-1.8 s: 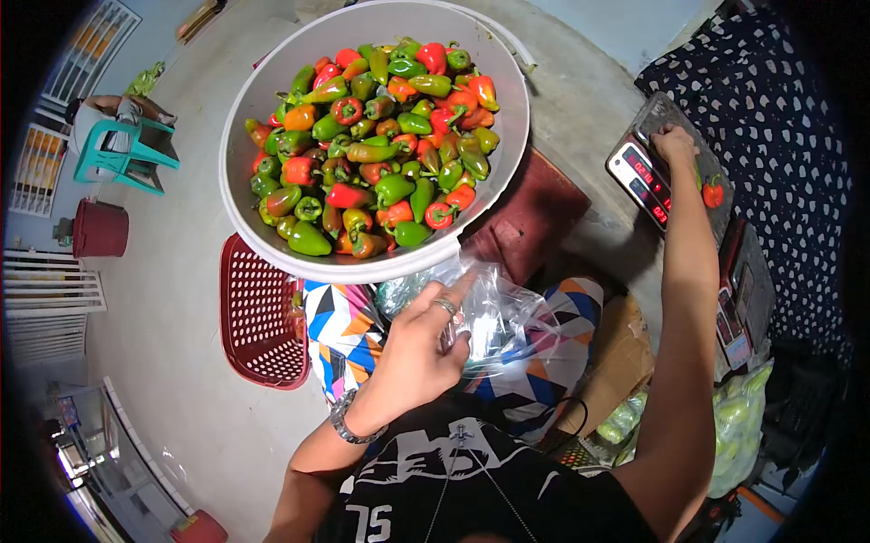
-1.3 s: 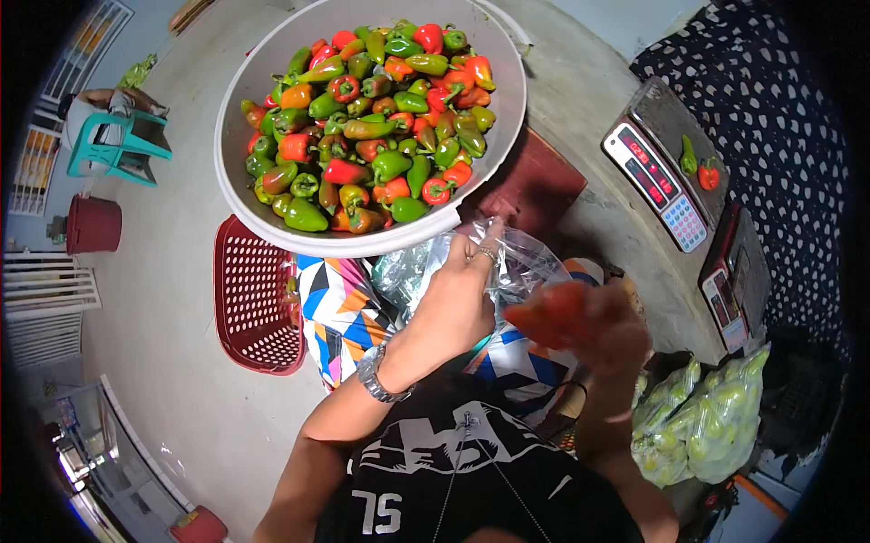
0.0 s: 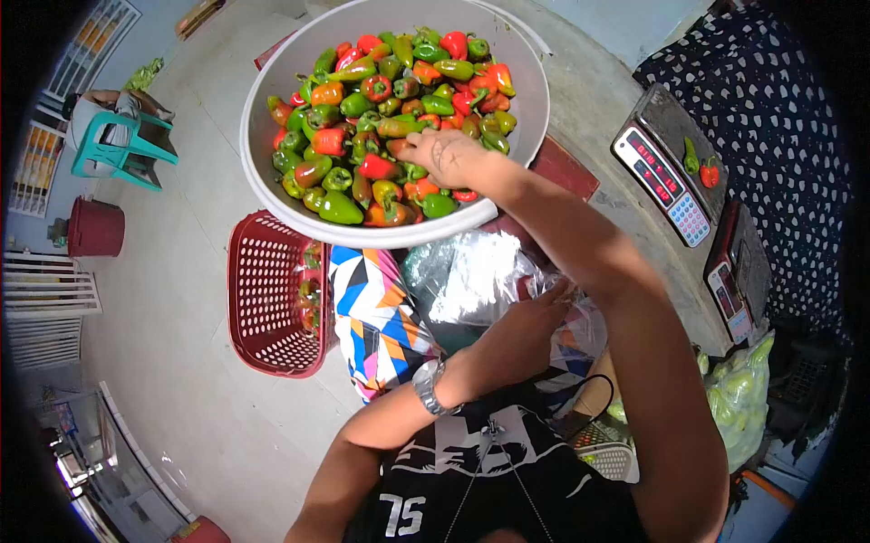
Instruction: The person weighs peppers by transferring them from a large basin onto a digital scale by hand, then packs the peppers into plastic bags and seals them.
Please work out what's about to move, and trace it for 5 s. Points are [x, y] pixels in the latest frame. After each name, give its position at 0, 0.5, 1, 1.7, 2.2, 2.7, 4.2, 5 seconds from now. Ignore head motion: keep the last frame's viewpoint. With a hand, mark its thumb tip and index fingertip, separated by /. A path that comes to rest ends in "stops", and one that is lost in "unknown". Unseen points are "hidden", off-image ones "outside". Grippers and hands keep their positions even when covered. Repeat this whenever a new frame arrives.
clear plastic bag: [564, 310] [555, 322] [555, 312] [552, 314] [551, 311] [557, 316] [525, 265] [542, 261]
long green pepper: hidden [366, 204] [481, 123] [663, 131] [676, 145] [689, 158] [551, 276] [531, 254]
green bell pepper: [415, 168] [455, 140] [512, 104] [631, 119] [671, 129] stops
small red pepper: [379, 167] [367, 165] [484, 101] [643, 106] [696, 118] [684, 127] stops
left hand: [543, 337]/[571, 296] [522, 332]/[560, 290] [524, 337]/[557, 301] [535, 347]/[547, 321] [535, 347]/[546, 319] [539, 340]/[547, 316] [513, 273]/[526, 216] [518, 266]/[521, 220]
right hand: [431, 169]/[406, 151] [359, 199]/[377, 188] [529, 86]/[478, 99] [657, 113]/[673, 117] [686, 108]/[696, 115] [684, 154]/[697, 159] [546, 298]/[548, 263] [548, 277]/[576, 234]

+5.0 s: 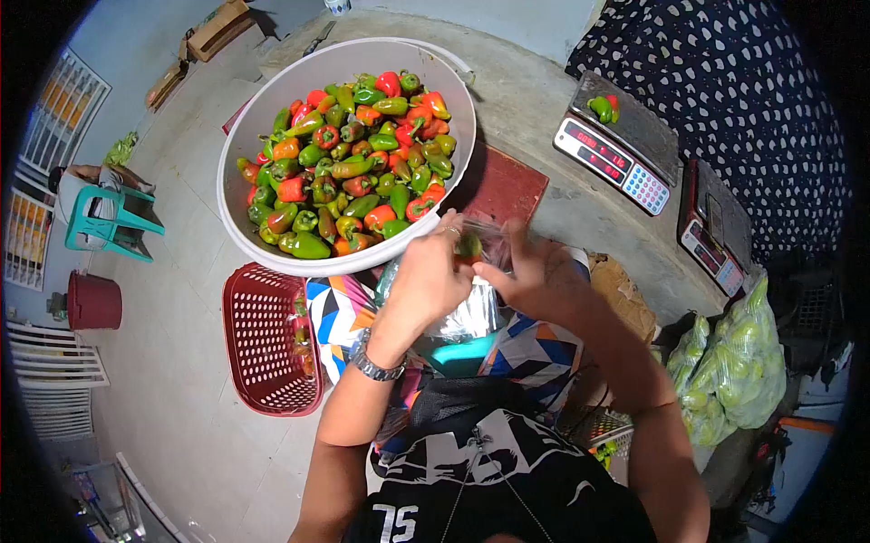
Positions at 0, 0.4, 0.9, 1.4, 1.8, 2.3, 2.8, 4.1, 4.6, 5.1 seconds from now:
clear plastic bag: [481, 251] [500, 236] [497, 198] [514, 180] [445, 234] [481, 278] [500, 308] [506, 247] [527, 325] [467, 294]
handful of red and orange peppers: hidden [515, 270] [508, 279] [502, 287] [497, 293] [502, 320] [515, 350] hidden [560, 338] [478, 318]
round red pepper: hidden [494, 256] hidden hidden hidden [479, 305] [502, 331] hidden [516, 317] [448, 298]
long green pepper: [469, 247] [483, 247] [466, 265] [450, 282] [438, 295] [446, 307] [472, 328] hidden [484, 317] [455, 268]
left hand: [461, 260]/[456, 220] [471, 220]/[427, 235] [478, 207]/[424, 203] [536, 178]/[509, 179] [471, 268]/[467, 228] [490, 304]/[497, 287] [497, 300]/[503, 310] [451, 240]/[466, 223] [519, 238]/[528, 247] [451, 240]/[460, 238]
right hand: [489, 264]/[507, 219] [551, 249]/[549, 228] [565, 178]/[571, 173] [465, 240]/[472, 172] [446, 236]/[428, 234] [467, 169]/[479, 213] [461, 183]/[478, 228] [557, 249]/[542, 281] [479, 256]/[473, 275] [484, 250]/[493, 245]

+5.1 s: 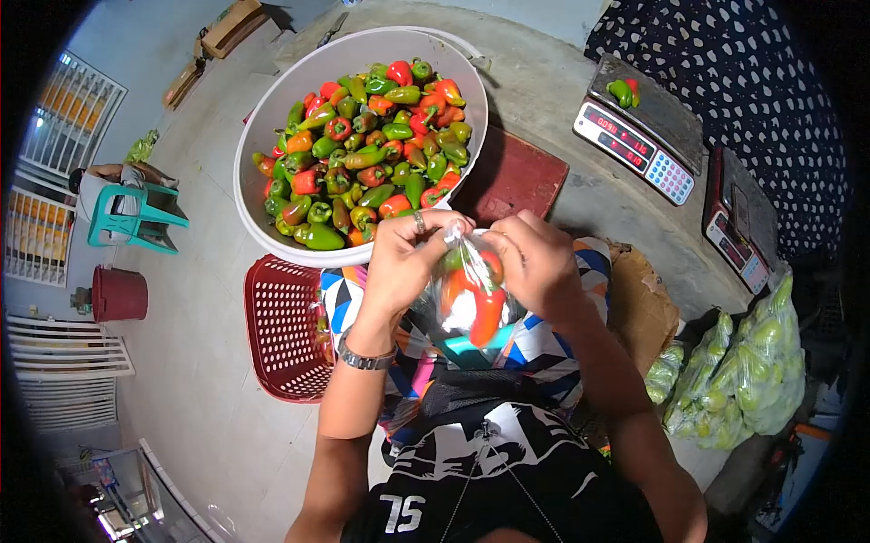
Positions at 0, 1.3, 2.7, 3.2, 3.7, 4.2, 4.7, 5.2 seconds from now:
clear plastic bag: [472, 288] [521, 187] [492, 245] [469, 251] [456, 246] [448, 232] [478, 236] [525, 204]
handful of red and orange peppers: [483, 312] [532, 165] [500, 221] [458, 228] [442, 225] [430, 220] [440, 216] [512, 167]
round red pepper: [459, 289] [504, 181] hidden hidden hidden hidden hidden [512, 202]
long green pepper: [459, 261] [512, 214] [483, 283] [478, 287] [468, 282] [479, 260] [489, 239] [531, 234]
left hand: [455, 232]/[465, 230] [490, 203]/[491, 189] [477, 272]/[474, 265] [463, 270]/[458, 262] [454, 265]/[447, 255] [453, 264]/[451, 254] [447, 253]/[440, 245] [471, 230]/[460, 228]
right hand: [489, 241]/[498, 236] [532, 219]/[514, 228] [498, 244]/[497, 279] [490, 269]/[483, 259] [476, 272]/[479, 260] [470, 273]/[471, 258] [469, 283]/[468, 270] [497, 276]/[486, 266]

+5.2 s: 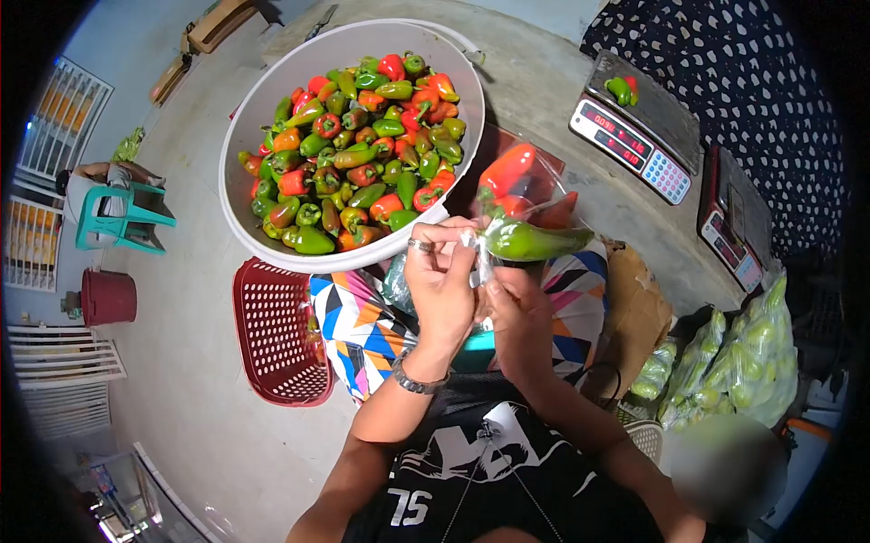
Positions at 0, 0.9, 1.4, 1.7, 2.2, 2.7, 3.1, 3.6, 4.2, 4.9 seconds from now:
clear plastic bag: [527, 210] [483, 199] [471, 297] [506, 235] [535, 227] [574, 385] [494, 382] [462, 272] [476, 263] [482, 311]
handful of red and orange peppers: [514, 171] [444, 188] [476, 325] [521, 239] [554, 226] [606, 328] [530, 297] [471, 273] [467, 298] [462, 328]
round red pepper: [514, 208] [425, 199] [474, 213] [505, 223] [543, 249] [508, 266] [483, 278] [455, 291] [471, 307] [491, 325]
long green pepper: [533, 242] [496, 196] [458, 269] [483, 247] [523, 210] [546, 413] [485, 393] [458, 244] [475, 239] [500, 289]
left hand: [470, 238]/[459, 236] [439, 234]/[430, 238] [487, 285]/[479, 277] [473, 240]/[469, 231] [476, 233]/[483, 230] [484, 352]/[493, 346] [474, 357]/[486, 346] [441, 261]/[442, 247] [470, 278]/[466, 257] [481, 288]/[456, 292]
right hand: [497, 285]/[485, 274] [470, 236]/[464, 268] [499, 280]/[500, 295] [491, 245]/[483, 263] [502, 263]/[482, 276] [516, 348]/[514, 317] [495, 320]/[482, 299] [483, 259]/[482, 251] [469, 268]/[483, 259] [487, 303]/[475, 286]

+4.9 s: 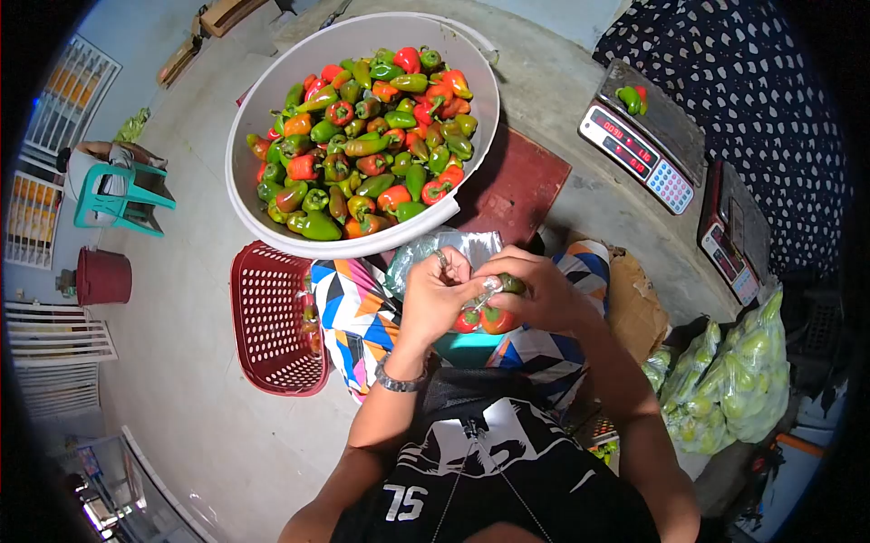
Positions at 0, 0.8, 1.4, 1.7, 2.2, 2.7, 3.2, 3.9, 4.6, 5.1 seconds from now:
clear plastic bag: [489, 304] [487, 298] [475, 260] [462, 310] [469, 288] [494, 266] [490, 249] [467, 295] [474, 278] [500, 261]
handful of red and orange peppers: [469, 320] [498, 313] [461, 329] [443, 336] [465, 303] [486, 270] [506, 238] [452, 316] [487, 273] [509, 245]
round red pepper: [498, 319] [475, 311] [474, 281] [480, 316] [474, 299] hidden hidden [480, 296] hidden hidden
long green pepper: [508, 284] [500, 295] [477, 238] [473, 291] [459, 279] [471, 260] [483, 241] hidden hidden hidden
left hand: [489, 282]/[464, 284] [475, 290]/[486, 278] [459, 280]/[467, 266] [465, 280]/[472, 274] [461, 269]/[464, 257] [470, 275]/[472, 262] [473, 268]/[470, 255] [463, 266]/[457, 249] [464, 261]/[461, 252] [481, 274]/[487, 264]
right hand: [495, 296]/[484, 279] [511, 275]/[497, 242] [488, 277]/[490, 270] [501, 294]/[485, 273] [487, 271]/[489, 270] [480, 285]/[488, 267] [481, 277]/[487, 264] [485, 280]/[477, 258] [474, 279]/[481, 258] [491, 279]/[496, 267]

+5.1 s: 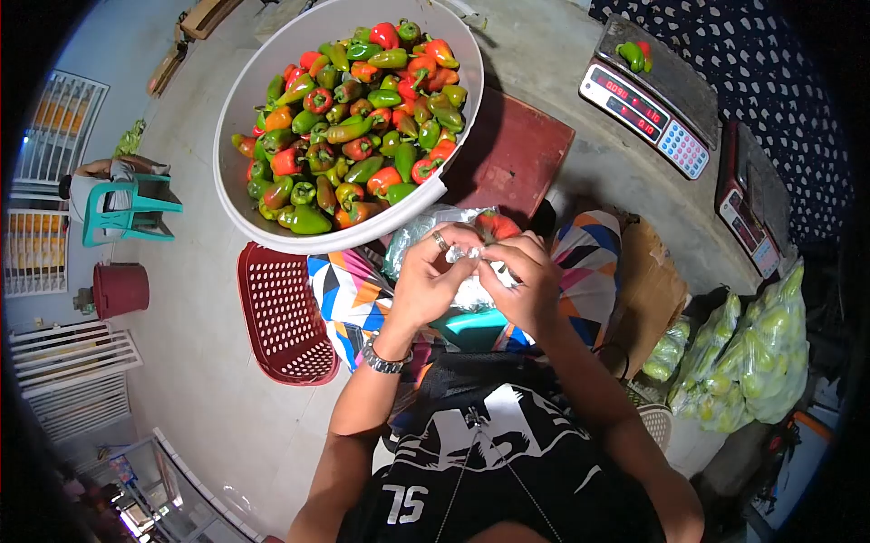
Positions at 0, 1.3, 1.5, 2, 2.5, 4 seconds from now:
clear plastic bag: [492, 244] [470, 234] [470, 234] [464, 242] [466, 232] [439, 315]
handful of red and orange peppers: [500, 227] [461, 209] [457, 213] [454, 226] [455, 221] [420, 349]
left hand: [473, 260]/[477, 249] [455, 264]/[460, 257] [465, 269]/[468, 263] [462, 263]/[465, 264] [460, 264]/[463, 249] [461, 326]/[463, 286]
right hand: [483, 265]/[487, 252] [476, 272]/[482, 262] [477, 271]/[486, 264] [471, 268]/[476, 262] [466, 262]/[473, 254] [437, 255]/[438, 249]

